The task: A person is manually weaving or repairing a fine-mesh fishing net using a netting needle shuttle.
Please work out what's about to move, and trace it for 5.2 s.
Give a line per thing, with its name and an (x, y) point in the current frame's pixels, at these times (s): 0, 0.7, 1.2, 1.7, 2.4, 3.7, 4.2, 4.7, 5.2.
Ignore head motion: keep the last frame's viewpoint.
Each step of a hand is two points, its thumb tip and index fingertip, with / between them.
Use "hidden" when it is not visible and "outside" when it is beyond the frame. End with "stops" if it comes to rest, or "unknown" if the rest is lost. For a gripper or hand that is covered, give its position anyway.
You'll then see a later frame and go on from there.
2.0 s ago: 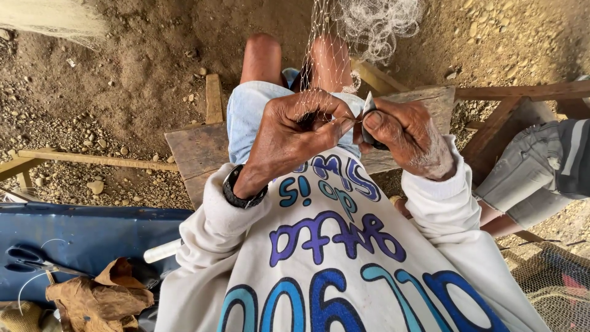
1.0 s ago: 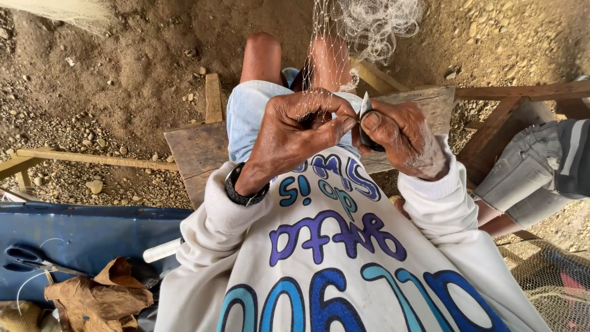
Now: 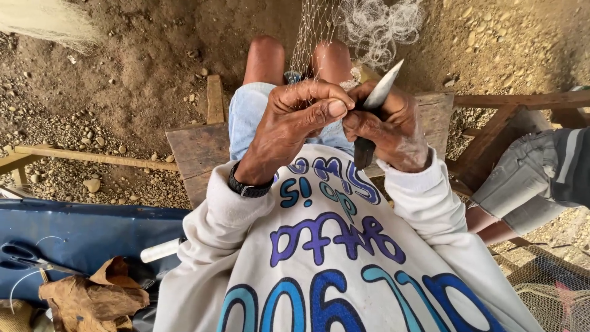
small knife with black handle: (373, 106) (389, 106) (391, 100) (386, 97) (369, 105) (369, 115) stops
fine-mesh fishing net: (313, 53) (313, 52) (319, 57) (322, 59) (328, 62) (329, 66) stops
left hand: (343, 108)/(350, 103) (342, 101)/(347, 94) (348, 108)/(347, 111) (352, 117)/(348, 118) (356, 115)/(356, 118) (364, 124)/(364, 116) (360, 124)/(361, 118) (357, 125)/(359, 120) (365, 123)/(366, 117)
right hand: (350, 121)/(350, 100) (361, 118)/(356, 103) (365, 108)/(366, 91) (379, 83)/(361, 87) (369, 109)/(368, 113) (363, 120)/(356, 111) (358, 116)/(351, 110) (355, 116)/(347, 113) (357, 114)/(348, 121)

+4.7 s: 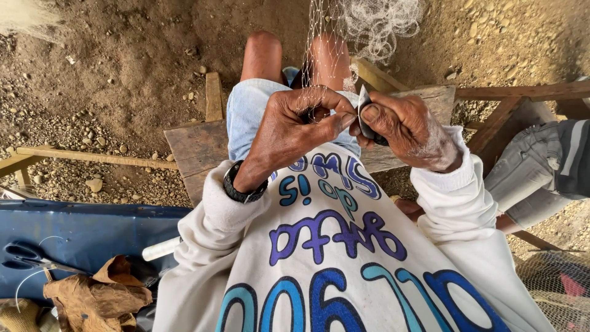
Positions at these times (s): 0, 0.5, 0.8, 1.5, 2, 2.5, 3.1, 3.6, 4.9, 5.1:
small knife with black handle: (364, 113) (364, 113) (364, 113) (365, 129) (377, 102) (386, 97) (389, 95) (369, 104) (367, 117) (366, 117)
fine-mesh fishing net: (322, 63) (322, 63) (322, 63) (322, 63) (310, 50) (314, 55) (318, 56) (326, 60) stops
left hand: (353, 121)/(354, 117) (360, 119)/(361, 114) (356, 120)/(358, 113) (359, 117)/(360, 112) (340, 100)/(342, 100) (353, 117)/(349, 101) (359, 111)/(358, 104) (356, 110)/(360, 105) (353, 124)/(352, 121) (352, 121)/(351, 120)
right hand: (351, 112)/(343, 110) (353, 110)/(345, 117) (353, 111)/(345, 118) (366, 131)/(356, 153) (347, 104)/(361, 104) (368, 112)/(359, 114) (361, 120)/(366, 93) (400, 101)/(400, 107) (361, 114)/(358, 122) (358, 113)/(355, 126)

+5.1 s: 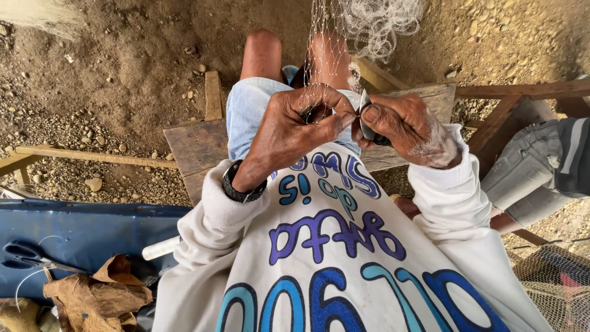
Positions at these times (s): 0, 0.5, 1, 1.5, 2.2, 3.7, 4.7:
small knife with black handle: (365, 116) (366, 129) (394, 101) (387, 94) (383, 98) (386, 102) (374, 111)
fine-mesh fishing net: (325, 62) (328, 63) (302, 50) (311, 51) (323, 57) (330, 51) (338, 55)
left hand: (352, 121)/(350, 120) (357, 117)/(360, 113) (330, 98)/(339, 100) (343, 101)/(349, 105) (339, 100)/(352, 72) (358, 106)/(351, 102) (365, 113)/(366, 110)
right hand: (357, 112)/(355, 125) (370, 126)/(360, 156) (389, 105)/(374, 99) (360, 95)/(360, 96) (358, 92)/(356, 98) (374, 95)/(364, 92) (370, 105)/(365, 119)

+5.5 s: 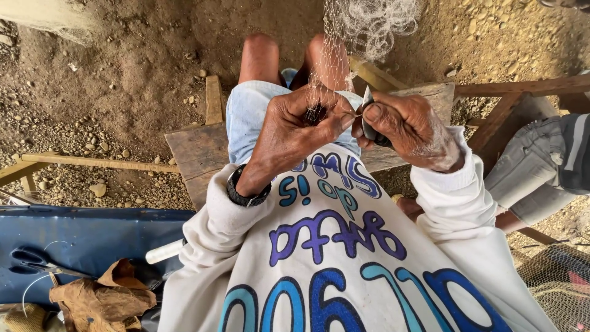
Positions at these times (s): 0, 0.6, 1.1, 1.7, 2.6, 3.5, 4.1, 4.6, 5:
small knife with black handle: (367, 113) (365, 114) (365, 116) (404, 150) (387, 97) (368, 102) (366, 110) stops
fine-mesh fishing net: (330, 61) (329, 62) (329, 64) (315, 51) (320, 55) (320, 59) stops
left hand: (365, 124)/(364, 116) (359, 123)/(358, 114) (359, 123)/(358, 118) (346, 100)/(343, 100) (355, 115)/(349, 103) (351, 109)/(353, 104) (352, 116)/(354, 114) (350, 121)/(351, 113) (355, 123)/(358, 116)
right hand: (359, 108)/(353, 114) (351, 113)/(345, 118) (356, 113)/(346, 125) (415, 136)/(388, 159) (355, 95)/(357, 93) (375, 110)/(365, 106) (370, 107)/(361, 109) (370, 105)/(361, 113) (365, 110)/(357, 122)

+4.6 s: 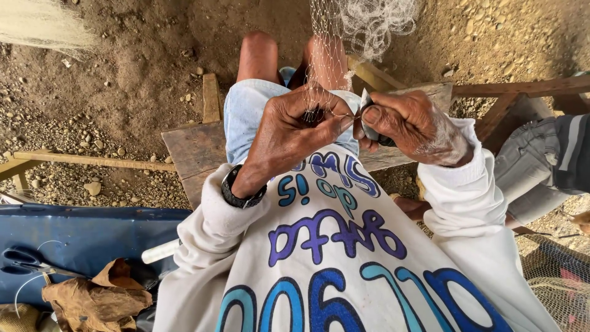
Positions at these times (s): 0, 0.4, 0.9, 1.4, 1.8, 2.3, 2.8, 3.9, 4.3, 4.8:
small knife with black handle: (366, 113) (365, 115) (362, 116) (361, 117) (361, 121) (380, 104) (383, 99) (365, 114) (365, 120) (366, 121)
fine-mesh fishing net: (324, 60) (325, 60) (324, 61) (323, 62) (326, 62) (309, 51) (316, 56) (325, 62) stops
left hand: (351, 122)/(351, 113) (356, 123)/(358, 116) (356, 124)/(357, 118) (355, 126)/(356, 120) (358, 127)/(356, 125) (336, 100)/(339, 99) (351, 118)/(346, 108) (347, 124)/(347, 126) (347, 132)/(346, 132) (346, 136)/(344, 136)
right hand: (370, 105)/(361, 113) (365, 110)/(357, 122) (366, 112)/(357, 127) (355, 114)/(344, 128) (356, 115)/(348, 138) (360, 115)/(353, 106) (353, 114)/(351, 103) (362, 120)/(366, 126) (372, 110)/(368, 115) (372, 113)/(366, 109)

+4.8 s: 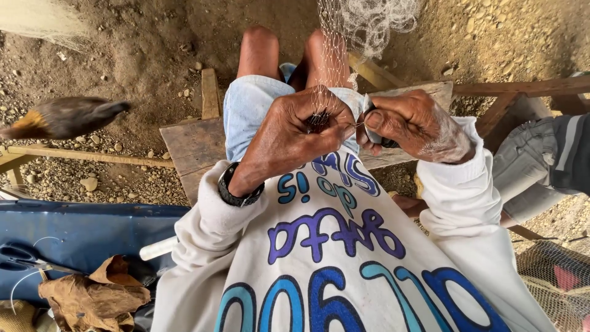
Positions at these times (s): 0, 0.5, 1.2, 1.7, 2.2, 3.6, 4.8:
small knife with black handle: (368, 119) (363, 119) (363, 120) (363, 121) (421, 111) hidden hidden
fine-mesh fishing net: (331, 61) (328, 60) (324, 60) (329, 59) (300, 44) (312, 51) (343, 64)
left hand: (349, 135)/(347, 134) (351, 134)/(352, 130) (349, 131)/(350, 129) (351, 128)/(349, 127) (330, 86)/(338, 92) (350, 109)/(357, 104) (362, 115)/(365, 124)
right hand: (374, 111)/(367, 107) (365, 110)/(360, 99) (378, 106)/(367, 116) (365, 108)/(351, 120) (432, 92)/(416, 95) (334, 122)/(347, 89) (368, 123)/(366, 114)

